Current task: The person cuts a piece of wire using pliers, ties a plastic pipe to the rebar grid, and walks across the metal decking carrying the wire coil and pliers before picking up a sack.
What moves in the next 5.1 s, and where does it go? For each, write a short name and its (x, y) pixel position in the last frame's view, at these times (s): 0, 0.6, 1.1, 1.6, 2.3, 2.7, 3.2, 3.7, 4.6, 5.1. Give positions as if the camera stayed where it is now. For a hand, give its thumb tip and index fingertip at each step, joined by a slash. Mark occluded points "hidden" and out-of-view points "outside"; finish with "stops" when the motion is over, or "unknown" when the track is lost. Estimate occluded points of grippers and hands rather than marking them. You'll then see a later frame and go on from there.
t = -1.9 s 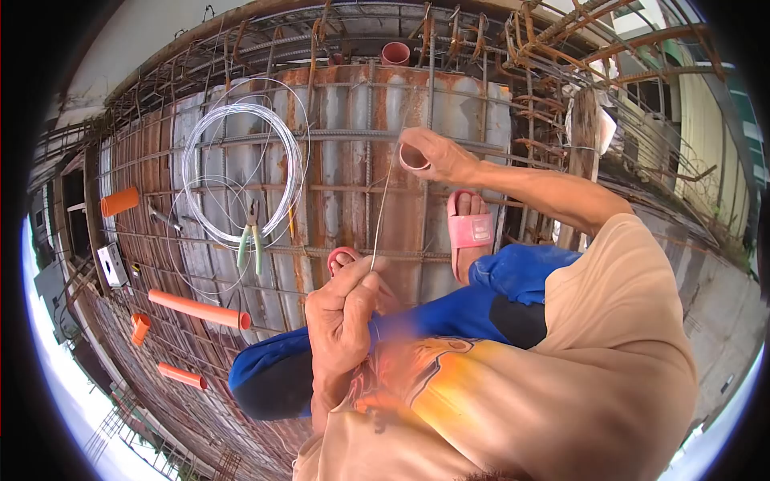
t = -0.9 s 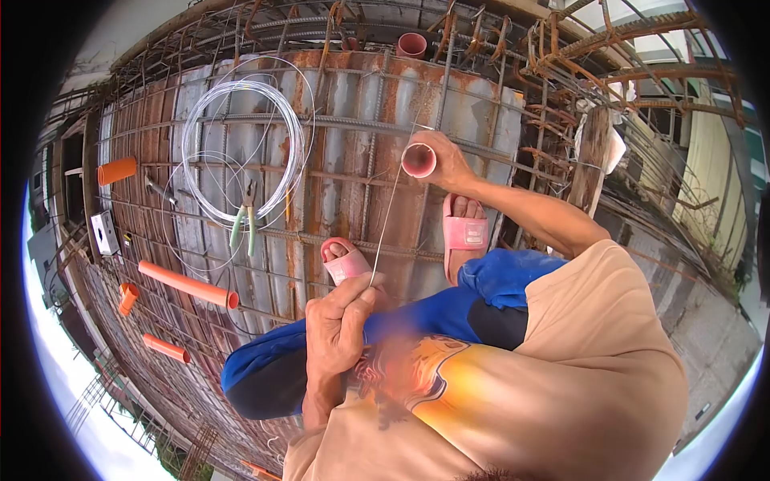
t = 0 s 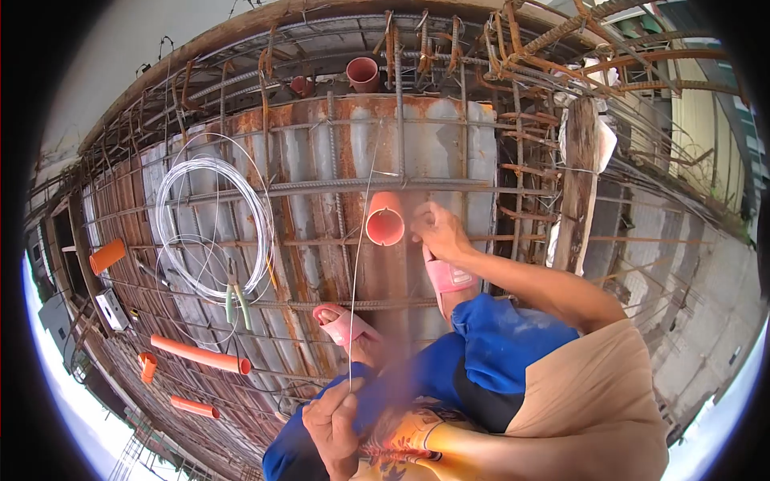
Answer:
length of silver tie wire: (357, 256) (360, 250) (370, 266) (381, 274) (389, 291) (388, 295) (384, 294) (386, 272) (391, 269) (396, 268)
left hand: (349, 399)/(352, 384) (357, 397)/(362, 386) (371, 399)/(376, 384) (380, 396)/(384, 383) (394, 399)/(393, 385) (397, 400)/(396, 385) (387, 396)/(394, 385) (380, 392)/(397, 414) (386, 362)/(391, 379) (388, 318)/(390, 333)
right hand: (410, 224)/(415, 215) (407, 197)/(376, 210) (399, 194)/(378, 201) (395, 193)/(377, 204) (389, 196)/(378, 200) (385, 198)/(379, 203) (387, 194)/(380, 199) (386, 194)/(378, 199) (393, 190)/(378, 195) (390, 189)/(376, 194)

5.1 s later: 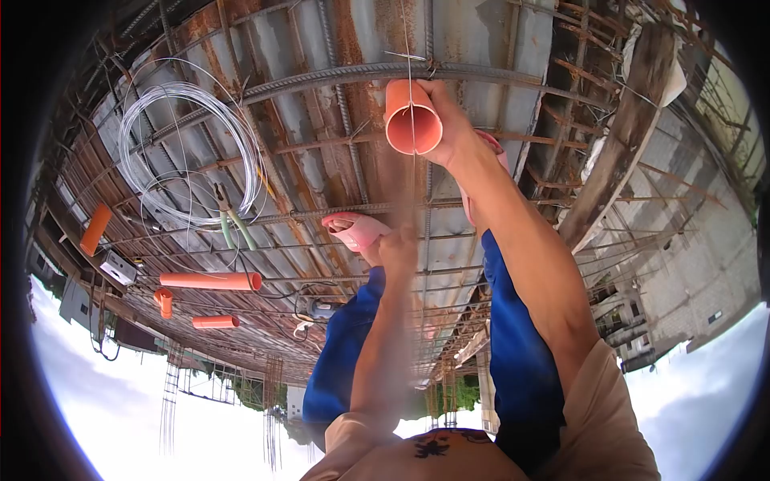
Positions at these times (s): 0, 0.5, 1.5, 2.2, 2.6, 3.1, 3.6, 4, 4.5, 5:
length of silver tie wire: (414, 162) (422, 159) (416, 158) (404, 148) (399, 150) (408, 158) (414, 151) stops
left hand: (407, 222)/(409, 238) (409, 210)/(409, 221) (409, 217)/(407, 234) (402, 209)/(406, 214) (409, 214)/(414, 221) (404, 222)/(407, 233) (407, 219)/(415, 218) (409, 216)/(416, 214) (405, 214)/(411, 211) (402, 224)/(406, 219)
right hand: (414, 79)/(396, 87) (428, 91)/(396, 98) (405, 181)/(415, 177) (406, 195)/(416, 191) (421, 207)/(431, 191) (414, 213)/(415, 212) (423, 208)/(422, 208) (419, 208)/(416, 208) stops

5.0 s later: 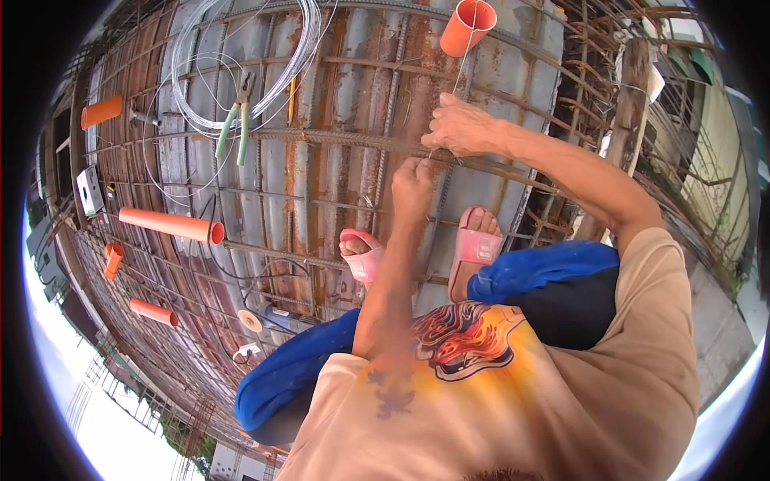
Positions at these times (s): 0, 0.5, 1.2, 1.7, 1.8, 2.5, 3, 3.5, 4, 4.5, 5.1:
left hand: (423, 164)/(426, 167) (427, 162)/(429, 166) (407, 131)/(397, 130) (409, 127)/(405, 120) (401, 128)/(401, 124) (407, 129)/(408, 130) (391, 160)/(388, 158) (427, 183)/(423, 181) (431, 165)/(427, 163) (441, 176)/(438, 169) (440, 177)/(435, 171)
right hand: (452, 144)/(442, 144) (456, 127)/(451, 126) (453, 125)/(453, 125) (449, 124)/(458, 128) (453, 124)/(461, 128) (455, 126)/(465, 129) (452, 126)/(459, 130) (453, 134)/(459, 135) (442, 133)/(448, 136) (472, 107)/(478, 92) (449, 120)/(461, 105)

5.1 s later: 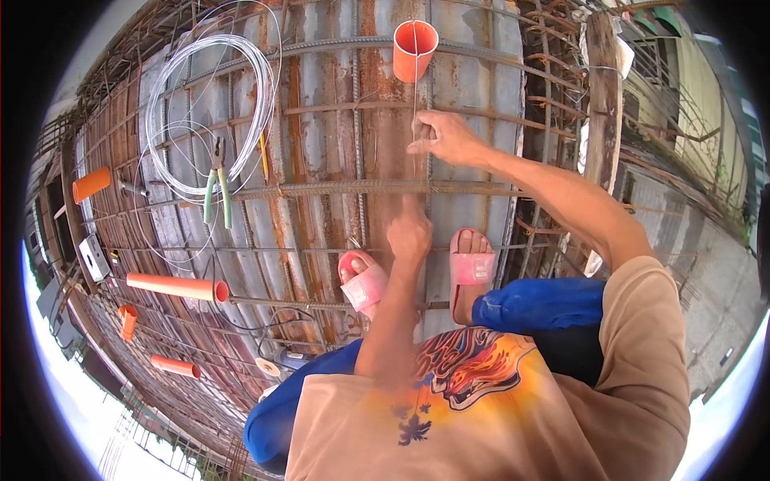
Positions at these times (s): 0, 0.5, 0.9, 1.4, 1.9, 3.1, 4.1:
left hand: (418, 208)/(413, 203) (414, 213)/(410, 205) (416, 208)/(410, 203) (411, 203)/(410, 201) (410, 209)/(409, 212) (453, 59)/(417, 27) (435, 60)/(412, 41)
right hand: (413, 153)/(423, 134) (408, 159)/(423, 164) (421, 173)/(423, 186) (409, 195)/(397, 194) (401, 195)/(395, 194) (408, 203)/(402, 207) (405, 204)/(401, 208)

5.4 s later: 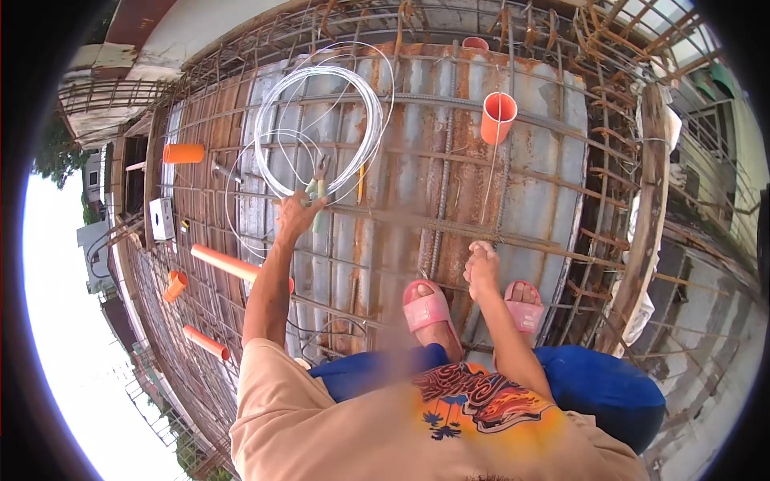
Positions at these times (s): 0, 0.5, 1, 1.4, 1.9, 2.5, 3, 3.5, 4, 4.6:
green-handled pliers: (316, 188) (299, 176) (273, 238) (389, 264) (384, 247) hidden hidden (387, 248) stops
left hand: (325, 205)/(307, 201) (302, 189)/(298, 198) (274, 260)/(279, 261) (400, 272)/(391, 273) (393, 259)/(375, 246) (511, 140)/(499, 105) (506, 133)/(498, 100) (460, 249)/(467, 248) (490, 183)/(496, 182) (470, 218)/(470, 214)

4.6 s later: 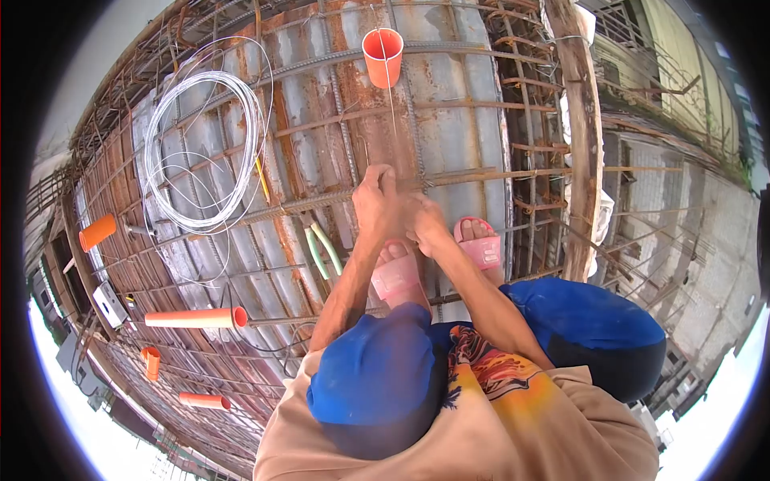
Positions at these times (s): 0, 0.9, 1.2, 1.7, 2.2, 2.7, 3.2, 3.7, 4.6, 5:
length of silver tie wire: (395, 130) (399, 121) (403, 117) (402, 116) (398, 113) (393, 114) (396, 121) stops
left hand: (387, 174)/(386, 170) (396, 200)/(395, 186) (395, 197)/(392, 178) (399, 191)/(393, 178) (399, 179)/(395, 178) (398, 176)/(394, 172) (396, 168)/(394, 166) (397, 167)/(397, 170) (391, 182)/(398, 163) (392, 181)/(400, 166)
right hand: (407, 202)/(404, 204) (409, 197)/(409, 193) (409, 196)/(405, 196) (409, 184)/(407, 191) (399, 171)/(402, 165) (408, 152)/(407, 139) (405, 201)/(412, 206) (403, 176)/(396, 190) stops

